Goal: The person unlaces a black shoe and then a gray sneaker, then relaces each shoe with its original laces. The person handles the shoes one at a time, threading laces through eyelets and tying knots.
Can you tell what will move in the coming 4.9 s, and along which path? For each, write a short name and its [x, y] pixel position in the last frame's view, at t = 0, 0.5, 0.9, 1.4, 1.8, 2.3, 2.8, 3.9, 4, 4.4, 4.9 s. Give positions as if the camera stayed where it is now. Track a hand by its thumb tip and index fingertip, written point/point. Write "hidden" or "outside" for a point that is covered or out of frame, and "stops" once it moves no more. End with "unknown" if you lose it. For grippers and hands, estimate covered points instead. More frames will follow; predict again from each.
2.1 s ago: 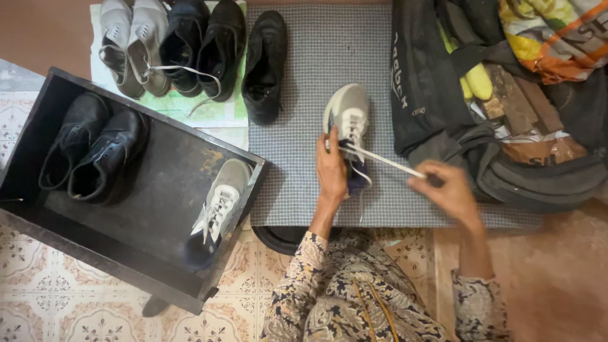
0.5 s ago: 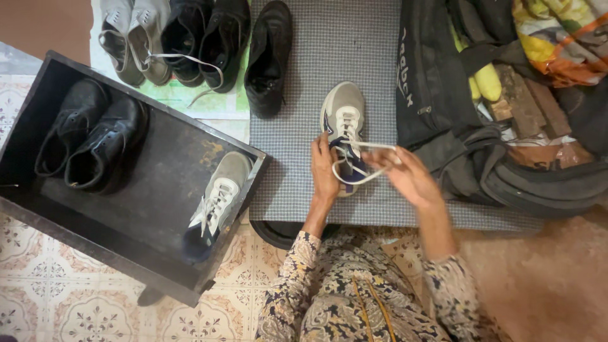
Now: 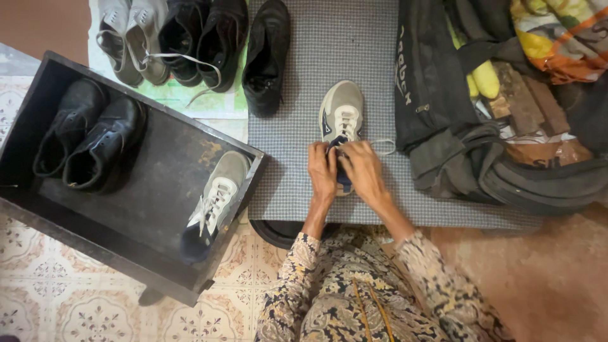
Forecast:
gray and white sneaker: [342, 133] [341, 134] [343, 136] [334, 142] [326, 138] [330, 141] [332, 140] [332, 137] [334, 137] [332, 139] [335, 133]
left hand: [331, 148]/[327, 142] [328, 145]/[325, 137] [325, 142]/[327, 137] [338, 141]/[336, 141] [318, 115]/[315, 121] [321, 145]/[315, 147] [249, 87]/[252, 87] [339, 151]/[341, 137] [336, 152]/[340, 133] [342, 154]/[347, 143] [342, 154]/[339, 145]
right hand: [344, 157]/[342, 147] [374, 175]/[370, 170] [352, 164]/[351, 159] [351, 155]/[353, 133] [355, 157]/[353, 134] [352, 154]/[359, 131] [353, 156]/[357, 136] [354, 143]/[355, 136] [355, 141]/[355, 136] stops

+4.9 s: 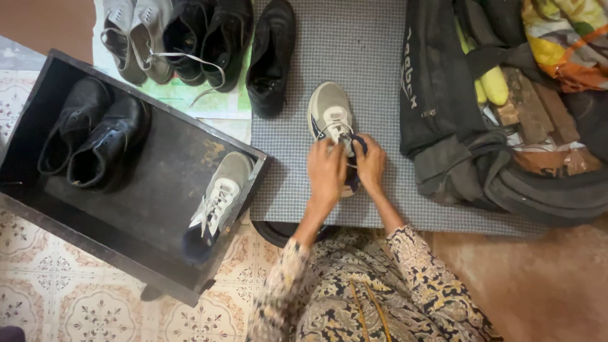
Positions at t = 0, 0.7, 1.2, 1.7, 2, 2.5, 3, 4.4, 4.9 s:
gray and white sneaker: [335, 136] [334, 137] [332, 134] [329, 140] [330, 141] [327, 145] [327, 143] stops
left hand: [342, 157]/[340, 148] [352, 167]/[350, 165] [351, 149]/[350, 144] [350, 175]/[345, 160] [325, 136]/[319, 135] [333, 138]/[332, 137] [305, 113]/[288, 86] [333, 137]/[331, 132] [323, 197]/[323, 185]
right hand: [356, 141]/[357, 135] [354, 139]/[356, 130] [353, 139]/[358, 121] [348, 140]/[353, 126] [345, 148]/[351, 127] [351, 147]/[346, 127] [341, 145]/[344, 130] [347, 139]/[346, 132] [351, 132]/[353, 127]

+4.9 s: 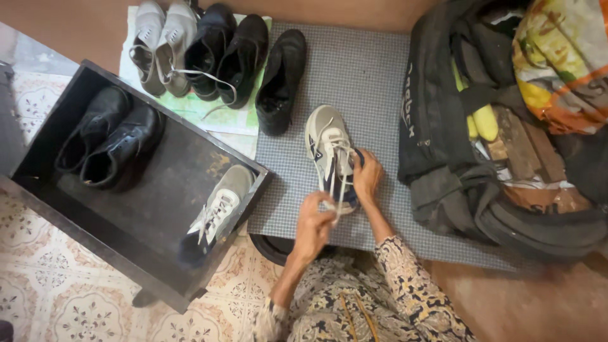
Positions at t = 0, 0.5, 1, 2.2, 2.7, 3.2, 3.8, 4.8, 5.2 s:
left hand: [325, 213]/[326, 200] [346, 151]/[343, 151] [341, 173]/[335, 169] [334, 146]/[331, 146] [327, 142]/[321, 134] [281, 139]/[271, 121] [319, 150]/[311, 154] [335, 151]/[332, 142] [331, 206]/[332, 193]
right hand: [356, 152]/[358, 147] [353, 153]/[353, 149] [350, 153]/[351, 147] [349, 159]/[343, 145] [346, 160]/[340, 149] [346, 158]/[344, 150] [343, 158]/[339, 146] [346, 151]/[346, 145] [353, 146]/[356, 145]

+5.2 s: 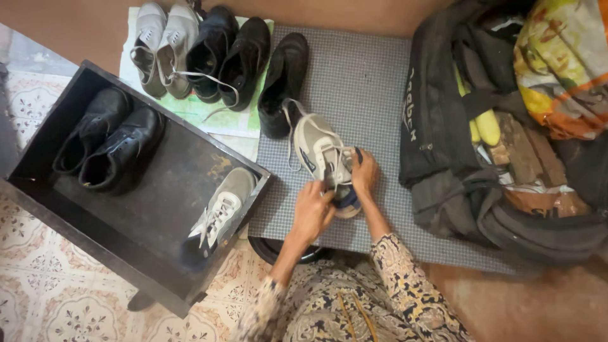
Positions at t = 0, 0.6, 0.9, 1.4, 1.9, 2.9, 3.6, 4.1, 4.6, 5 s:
gray and white sneaker: [326, 163] [327, 161] [325, 161] [326, 161] [326, 162] [338, 155] stops
left hand: [330, 209]/[332, 196] [337, 148]/[335, 144] [348, 211]/[347, 213] [338, 157]/[337, 154] [335, 162]/[331, 163] [344, 175]/[340, 176] [340, 120]/[335, 119] [318, 101]/[312, 96] [330, 126]/[323, 133] [320, 91]/[322, 96]

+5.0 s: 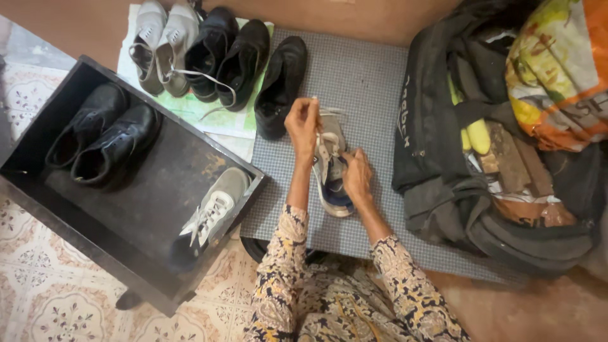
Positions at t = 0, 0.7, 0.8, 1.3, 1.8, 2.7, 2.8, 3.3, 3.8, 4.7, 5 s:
gray and white sneaker: [332, 163] [329, 163] [330, 163] [330, 164] [329, 179] [330, 171] [331, 172] [329, 161] [331, 163] [190, 176] [174, 186]
gray and white sneaker: [211, 215] [211, 215] [211, 215] [211, 215] [211, 215] [211, 215] [211, 215] [211, 215] [211, 215] [177, 204] [65, 229]
left hand: [313, 101]/[316, 105] [321, 148]/[325, 138] [319, 144]/[322, 139] [302, 105]/[307, 95] [334, 118]/[339, 112] [318, 110]/[323, 105] [330, 112]/[337, 108] [346, 193]/[347, 182] [294, 204]/[291, 193] [142, 237]/[143, 230] [61, 303]/[48, 295]
right hand: [347, 169]/[340, 153] [345, 167]/[340, 152] [345, 166]/[340, 153] [343, 166]/[340, 152] [322, 153]/[322, 140] [342, 170]/[337, 151] [336, 168]/[340, 144] [356, 182]/[354, 176] [344, 189]/[343, 187] [237, 219]/[229, 204] [191, 218]/[185, 208]

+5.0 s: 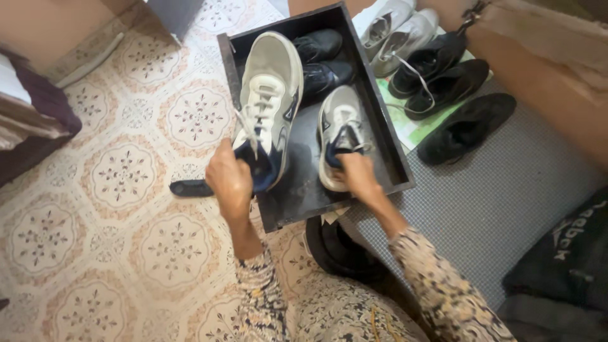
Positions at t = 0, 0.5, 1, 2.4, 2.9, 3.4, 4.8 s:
gray and white sneaker: [266, 112] [467, 165] [460, 206] [458, 208] [453, 213] [456, 208] [450, 210]
left hand: [234, 161]/[231, 148] [404, 194]/[413, 180] [446, 228]/[437, 208] [461, 210]/[462, 200] [435, 189]/[437, 196] [450, 222]/[466, 206] [461, 229]/[463, 224]
right hand: [334, 171]/[334, 160] [486, 192]/[513, 179] [450, 235]/[467, 222] [450, 226]/[457, 221] [486, 233]/[477, 226] [454, 231]/[471, 221] [457, 228]/[469, 233]

